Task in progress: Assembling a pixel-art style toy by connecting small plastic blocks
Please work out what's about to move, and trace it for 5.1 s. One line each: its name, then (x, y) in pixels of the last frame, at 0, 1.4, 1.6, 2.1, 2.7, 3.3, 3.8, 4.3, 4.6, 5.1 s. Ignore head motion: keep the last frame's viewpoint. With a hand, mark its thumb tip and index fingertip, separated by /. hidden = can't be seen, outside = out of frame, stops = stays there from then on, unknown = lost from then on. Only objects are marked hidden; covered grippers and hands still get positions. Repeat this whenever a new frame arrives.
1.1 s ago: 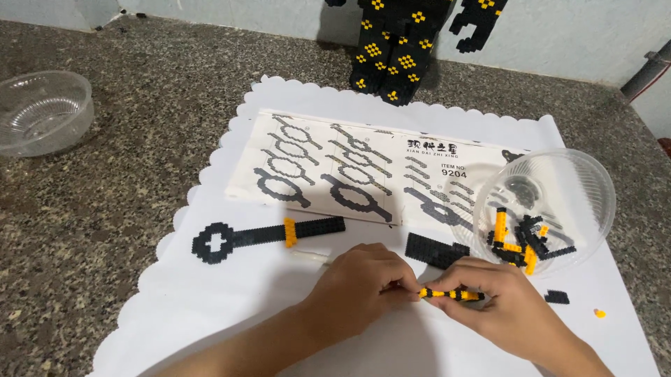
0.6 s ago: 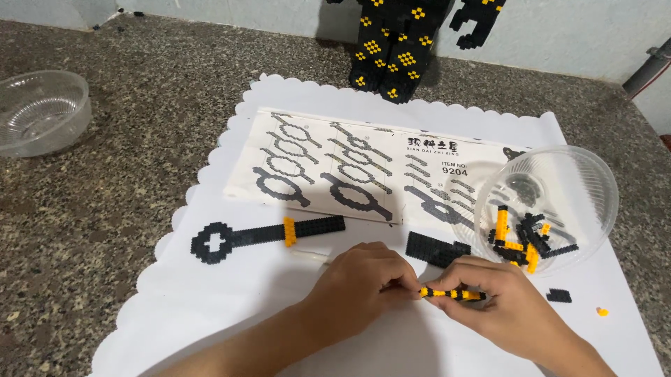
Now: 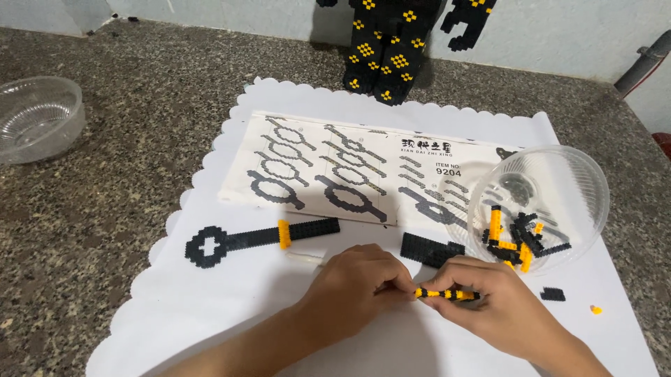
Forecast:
white plastic block tool: (308, 260) (308, 260) (308, 260) (308, 260) (405, 263) (431, 279) (417, 279) (428, 283) (401, 267) (368, 263)
left hand: (411, 296)/(408, 293) (384, 290)/(400, 297) (384, 296)/(400, 298) (404, 293)/(405, 299) (395, 270)/(396, 273) (411, 283)/(408, 295) (400, 286)/(404, 285) (412, 285)/(418, 291) (385, 263)/(390, 265) (409, 306)/(426, 273)
right hand: (427, 300)/(426, 301) (426, 298)/(426, 300) (427, 297)/(425, 301) (423, 297)/(422, 299) (417, 298)/(417, 278) (416, 297)/(419, 268) (418, 300)/(410, 267) (415, 305)/(415, 287) (428, 302)/(423, 282) (438, 290)/(432, 273)

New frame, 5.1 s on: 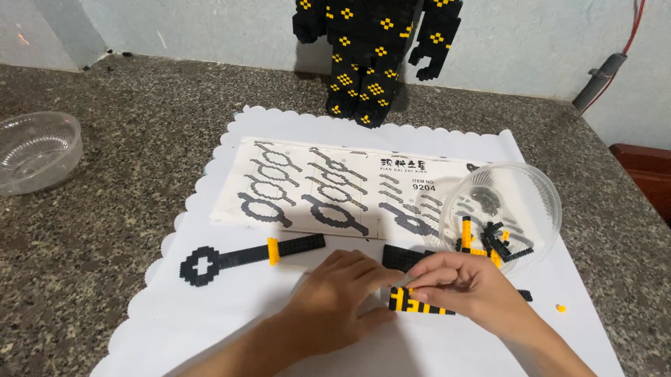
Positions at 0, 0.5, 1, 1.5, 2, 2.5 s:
black and yellow lettered block panel: (420, 302) (414, 297) (414, 292) (409, 292) stops
white plastic block tool: (350, 272) (322, 270) (295, 268) stops
left hand: (388, 310)/(401, 279) (377, 301)/(391, 285) (385, 304)/(391, 275) (381, 297)/(388, 275) stops
right hand: (417, 295)/(411, 280) (466, 251)/(456, 239) (504, 228)/(500, 217) (511, 227)/(499, 215) (500, 238)/(484, 220) (487, 242)/(480, 226)

